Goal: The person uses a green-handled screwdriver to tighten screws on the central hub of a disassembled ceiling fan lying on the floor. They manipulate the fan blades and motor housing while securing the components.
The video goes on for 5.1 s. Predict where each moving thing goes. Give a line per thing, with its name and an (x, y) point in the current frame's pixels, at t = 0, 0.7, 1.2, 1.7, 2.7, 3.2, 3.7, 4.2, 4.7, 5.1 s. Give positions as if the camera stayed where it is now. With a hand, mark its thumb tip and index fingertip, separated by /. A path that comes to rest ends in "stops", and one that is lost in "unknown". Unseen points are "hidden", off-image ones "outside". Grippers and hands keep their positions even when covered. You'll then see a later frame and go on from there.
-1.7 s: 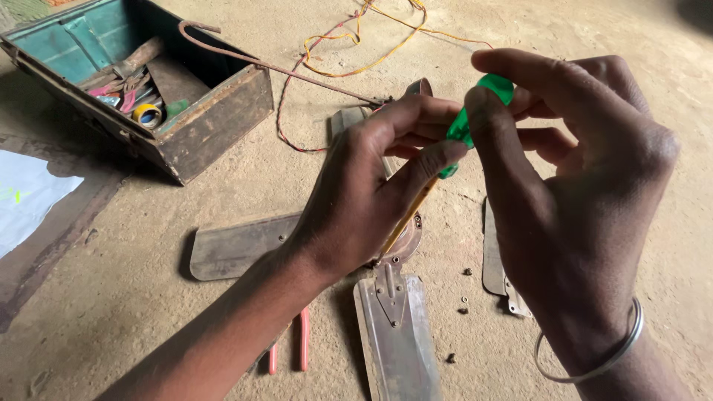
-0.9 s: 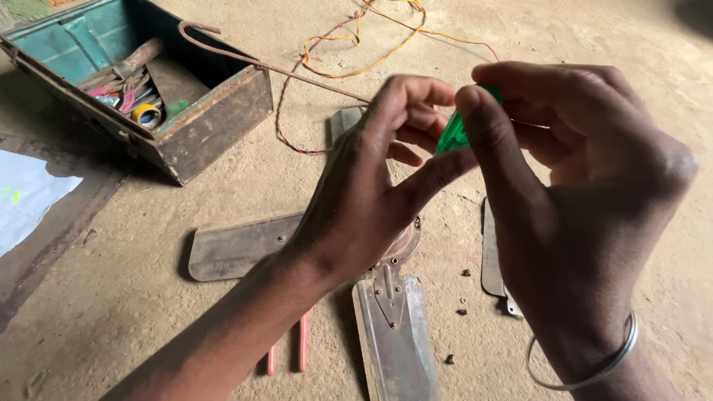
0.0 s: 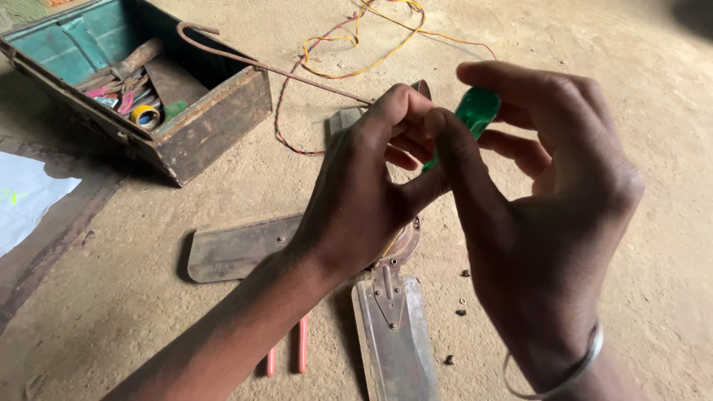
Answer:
green-handled screwdriver: (435, 163) (441, 147) (444, 157) (444, 158) (445, 158) (455, 156) (455, 149) (444, 157) (446, 152) (443, 162)
left hand: (466, 162)/(444, 134) (464, 161)/(464, 127) (471, 174)/(461, 138) (472, 175)/(463, 138) (477, 167)/(449, 140) (479, 172)/(460, 140) (472, 164)/(462, 138) (473, 173)/(458, 138) (473, 170)/(461, 151) (473, 183)/(442, 151)
right hand: (441, 119)/(466, 69) (455, 99)/(484, 45) (465, 113)/(475, 63) (465, 115)/(486, 69) (461, 110)/(480, 68) (486, 97)/(494, 48) (482, 94)/(496, 41) (466, 107)/(481, 52) (469, 112)/(471, 62) (457, 122)/(464, 68)

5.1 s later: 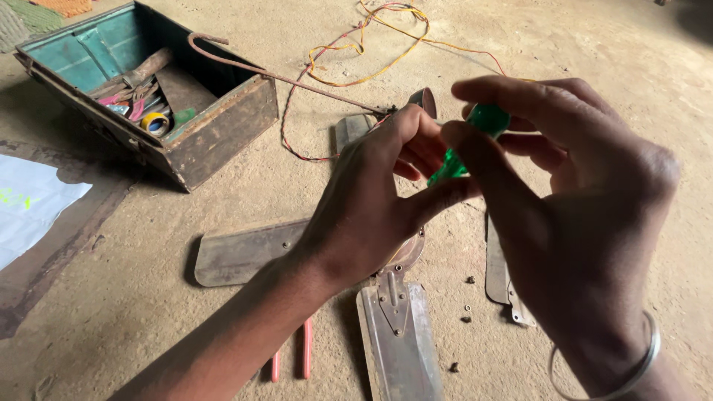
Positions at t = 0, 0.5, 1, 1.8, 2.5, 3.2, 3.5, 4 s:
green-handled screwdriver: (446, 170) (443, 171) (443, 176) (445, 171) (444, 178) (438, 141) (410, 109) (428, 152)
left hand: (475, 190)/(445, 159) (468, 189)/(439, 159) (468, 199)/(443, 160) (462, 192)/(459, 166) (469, 200)/(440, 163) (445, 166)/(444, 162) (426, 139)/(416, 137) (396, 210)/(396, 214)
right hand: (459, 133)/(465, 81) (452, 136)/(487, 80) (453, 139)/(474, 78) (467, 131)/(491, 73) (452, 147)/(485, 76) (450, 158)/(473, 103) (417, 196)/(418, 169) (428, 212)/(420, 208)

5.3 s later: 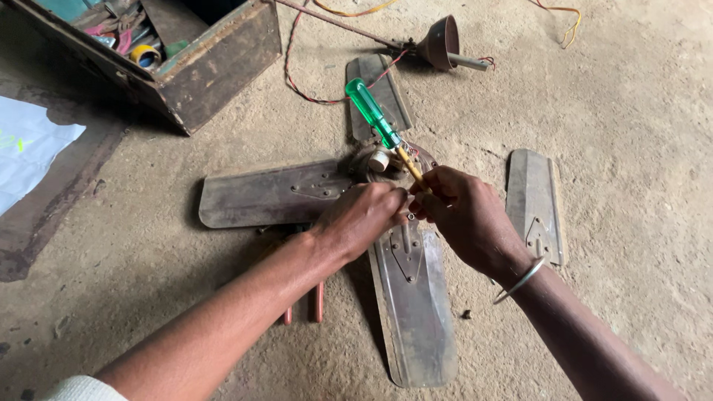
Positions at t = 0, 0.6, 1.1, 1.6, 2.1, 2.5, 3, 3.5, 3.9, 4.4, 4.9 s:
green-handled screwdriver: (399, 150) (429, 180) (464, 210) (472, 237) (474, 241) (475, 224) (444, 201) (464, 176) (483, 145) (485, 160) (501, 163)
grey metal fan blade: (414, 301) (414, 301) (414, 301) (414, 301) (414, 301) (414, 301) (427, 304) (451, 296) (512, 282) (533, 257) (556, 340)
left hand: (399, 207)/(391, 214) (432, 205)/(433, 204) (464, 242)/(467, 230) (456, 269)/(466, 273) (456, 272)/(459, 279) (430, 229)/(443, 229) (389, 212)/(392, 189) (426, 201)/(418, 211) (432, 184)/(429, 192) (442, 202)/(442, 207) (475, 298)/(471, 288)
right hand: (421, 196)/(419, 194) (431, 217)/(438, 201) (466, 247)/(468, 232) (477, 273)/(485, 263) (475, 282)/(486, 270) (472, 253)/(478, 248) (430, 236)/(436, 224) (451, 216)/(445, 219) (471, 192)/(471, 186) (493, 186)/(499, 184) (505, 189)/(503, 193)

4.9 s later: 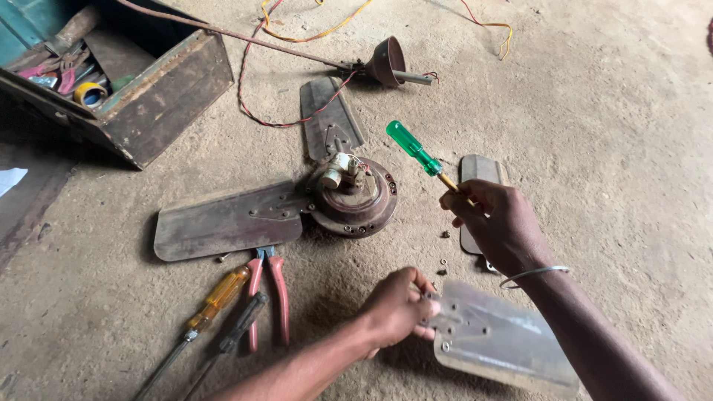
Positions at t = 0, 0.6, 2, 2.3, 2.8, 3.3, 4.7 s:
green-handled screwdriver: (441, 176) (422, 176) (419, 194) (421, 195) (423, 196) (424, 200) (418, 216)
grey metal fan blade: (499, 338) (484, 354) stops
left hand: (434, 307)/(431, 298) (415, 322)/(415, 309) (423, 306)/(425, 291) (420, 303)/(422, 293) (440, 317)/(431, 298) (443, 328)/(432, 322) (431, 286)/(428, 280)
right hand: (447, 200)/(448, 203) (432, 202)/(428, 202) (428, 216)/(426, 218) (428, 218)/(426, 219) (428, 219)/(428, 219) (430, 222)/(428, 223) (427, 238)/(427, 238)

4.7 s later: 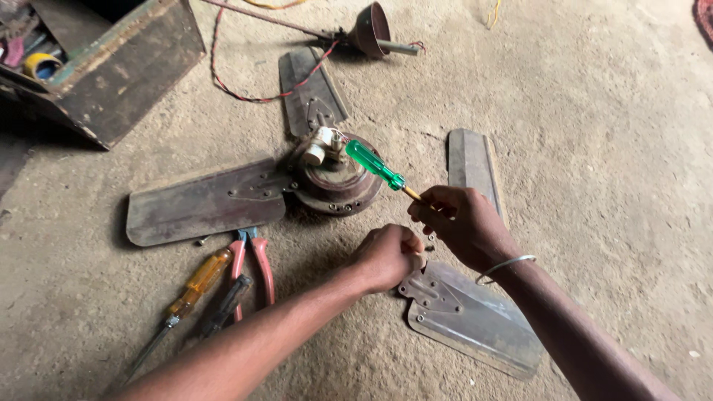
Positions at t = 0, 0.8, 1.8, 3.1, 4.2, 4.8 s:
green-handled screwdriver: (407, 190) (375, 117) (365, 42) (343, 44) (334, 54) (323, 36)
left hand: (419, 261)/(416, 256) (379, 121)/(376, 130) (306, 179)/(297, 161) (296, 183)/(286, 179) (295, 185)/(286, 181) outside
right hand: (415, 213)/(415, 213) (374, 157)/(380, 163) (351, 66)/outside (326, 51)/outside (299, 37)/outside outside

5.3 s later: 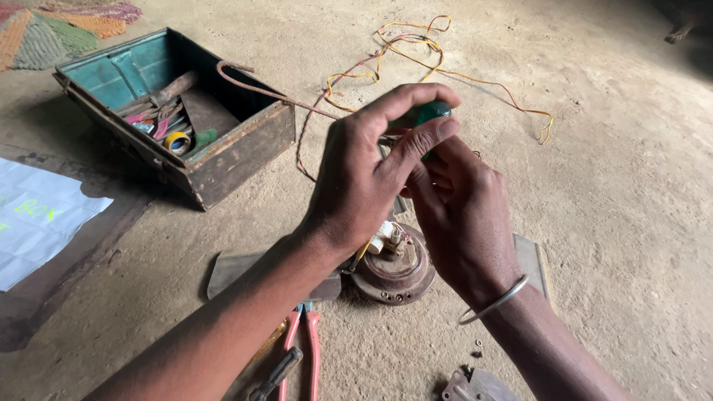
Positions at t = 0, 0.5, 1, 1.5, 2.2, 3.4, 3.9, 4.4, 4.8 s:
green-handled screwdriver: (423, 139) (418, 133) (410, 136) (404, 140) (401, 145) (416, 145) (386, 214) (400, 190) (412, 169)
left hand: (455, 127)/(459, 104) (457, 134)/(453, 114) (448, 138)/(448, 108) (447, 145)/(444, 118) (453, 137)/(446, 114) (448, 139)/(445, 139) (486, 120)/(431, 176) (450, 107)/(431, 177) (454, 78)/(423, 174)
right hand: (409, 162)/(410, 138) (418, 165)/(426, 171) (418, 163)/(424, 163) (408, 168)/(416, 159) (410, 174)/(413, 158) (389, 193)/(386, 181) (398, 180)/(390, 164) (389, 208)/(389, 170) (402, 180)/(381, 173)

